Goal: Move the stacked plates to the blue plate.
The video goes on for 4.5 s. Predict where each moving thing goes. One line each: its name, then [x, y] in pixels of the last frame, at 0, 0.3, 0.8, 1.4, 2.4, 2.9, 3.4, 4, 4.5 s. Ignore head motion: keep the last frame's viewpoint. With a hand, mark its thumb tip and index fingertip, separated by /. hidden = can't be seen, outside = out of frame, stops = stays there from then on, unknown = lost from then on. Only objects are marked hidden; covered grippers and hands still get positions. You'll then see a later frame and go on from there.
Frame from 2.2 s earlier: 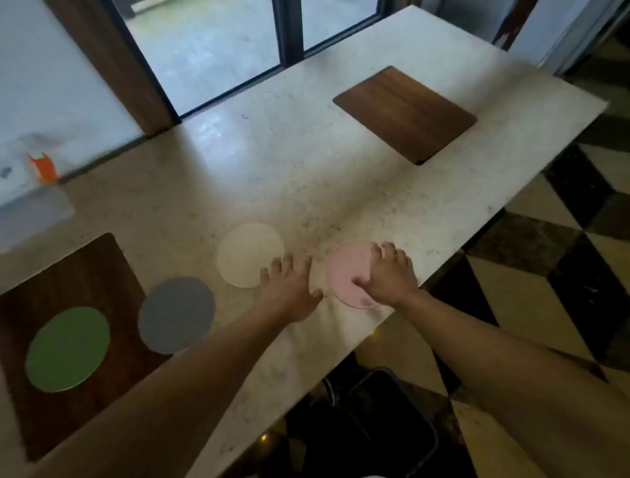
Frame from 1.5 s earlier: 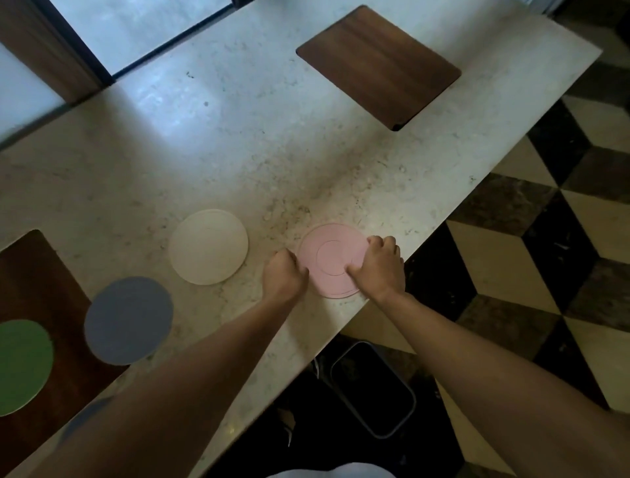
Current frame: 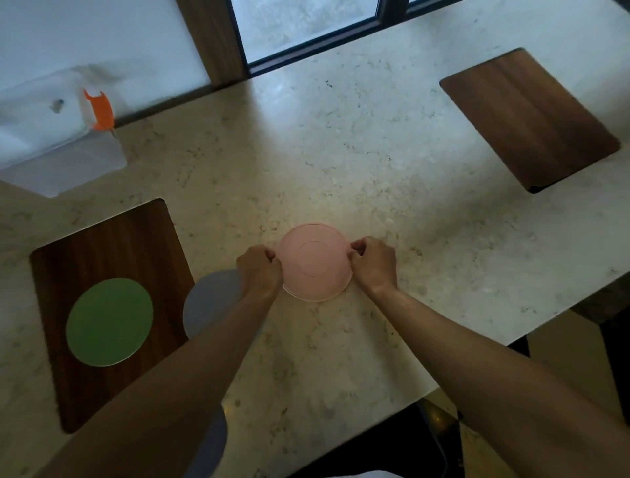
pink plate: [314, 261] [314, 261] [314, 263] [300, 265] [222, 314] [221, 312] [223, 312] [209, 324] [166, 418]
left hand: [274, 260]/[275, 255] [274, 261]/[277, 261] [275, 265]/[281, 268] [266, 257]/[260, 253] [180, 326]/[182, 318] [178, 323]/[184, 327] [183, 320]/[183, 325] [172, 332]/[169, 326] [120, 443]/[121, 441]
right hand: [351, 249]/[353, 244] [351, 249]/[352, 247] [351, 254]/[350, 263] [331, 251]/[335, 248] [262, 292]/[260, 290] [261, 291]/[260, 291] [261, 291]/[262, 291] [244, 303]/[243, 301] [202, 383]/[202, 383]

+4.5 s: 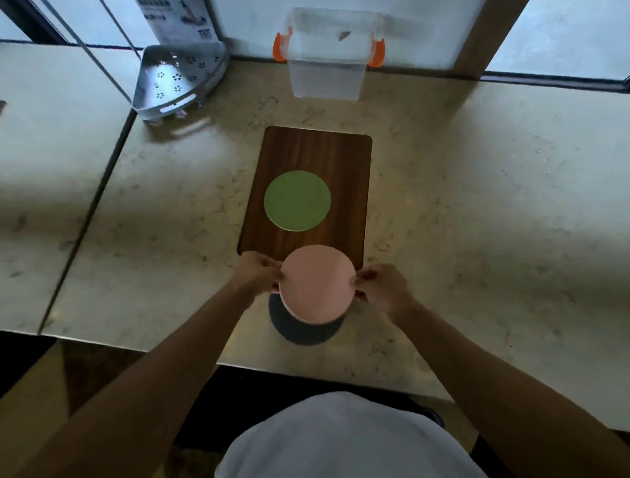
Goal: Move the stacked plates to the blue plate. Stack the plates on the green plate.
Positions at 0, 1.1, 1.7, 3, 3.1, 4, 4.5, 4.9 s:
pink plate: [317, 284] [305, 303] [305, 307] [299, 278] [297, 257] [296, 198] stops
left hand: [279, 280]/[281, 278] [266, 300]/[272, 296] [270, 303]/[271, 300] [264, 273]/[267, 274] [263, 258]/[266, 257] [264, 200]/[265, 194] [269, 197]/[269, 198] [271, 199]/[265, 199]
right hand: [349, 279]/[348, 279] [345, 302]/[342, 309] [342, 304]/[340, 309] [329, 268]/[332, 273] [327, 250]/[331, 254] [325, 189]/[330, 192] [325, 188]/[333, 190] [327, 190]/[326, 201]

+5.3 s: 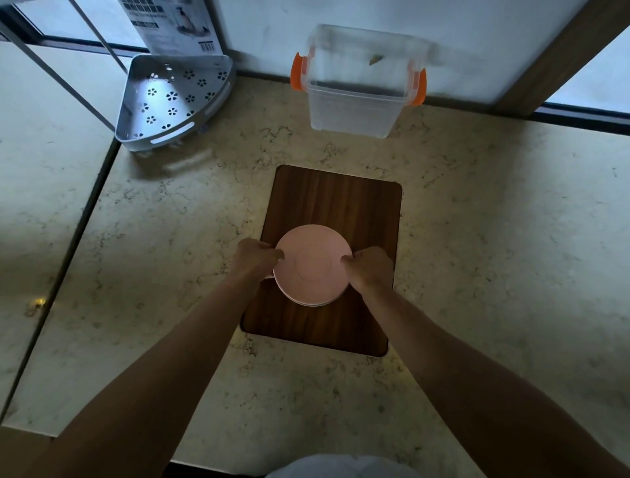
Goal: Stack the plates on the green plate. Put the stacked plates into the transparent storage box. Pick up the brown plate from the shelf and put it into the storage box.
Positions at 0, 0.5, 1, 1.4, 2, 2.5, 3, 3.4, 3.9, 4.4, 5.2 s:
pink plate: [313, 264] [315, 257] [337, 172] [366, 53] [363, 47] [361, 60] stops
green plate: hidden hidden hidden hidden outside [368, 18] [368, 19] [372, 15] stops
left hand: [280, 257]/[276, 253] [283, 247]/[282, 247] [300, 159]/[297, 158] [320, 50]/[317, 46] [326, 39]/[326, 37] [324, 51]/[325, 46] [327, 43]/[322, 42] [318, 29]/[311, 28] outside outside outside
right hand: [345, 257]/[347, 270] [348, 249]/[351, 248] [374, 168]/[376, 170] [410, 46]/[411, 43] [400, 49]/[402, 43] [399, 59]/[398, 56] [401, 52]/[405, 54] [387, 48]/[392, 36] outside outside outside

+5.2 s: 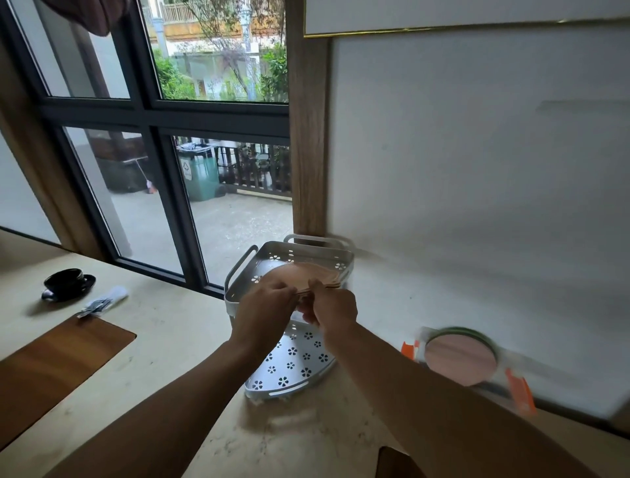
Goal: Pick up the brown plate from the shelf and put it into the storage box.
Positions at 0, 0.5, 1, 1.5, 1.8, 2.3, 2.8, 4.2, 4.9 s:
brown plate with lettering: [298, 279] [334, 283] [434, 351] [482, 411] [478, 395] [464, 349] [451, 366] [449, 362] [448, 362]
left hand: [294, 293]/[293, 297] [337, 302]/[323, 296] [398, 329]/[389, 314] [475, 389]/[476, 384] [471, 381]/[469, 376] [460, 317]/[462, 314] [447, 339]/[449, 336] [440, 336]/[441, 333] [440, 342]/[442, 330]
right hand: [312, 281]/[308, 295] [349, 279]/[341, 287] [474, 335]/[487, 362] [551, 393]/[578, 414] [548, 381]/[542, 384] [520, 342]/[519, 337] [493, 353]/[494, 351] [489, 353]/[491, 343] [488, 357]/[491, 348]

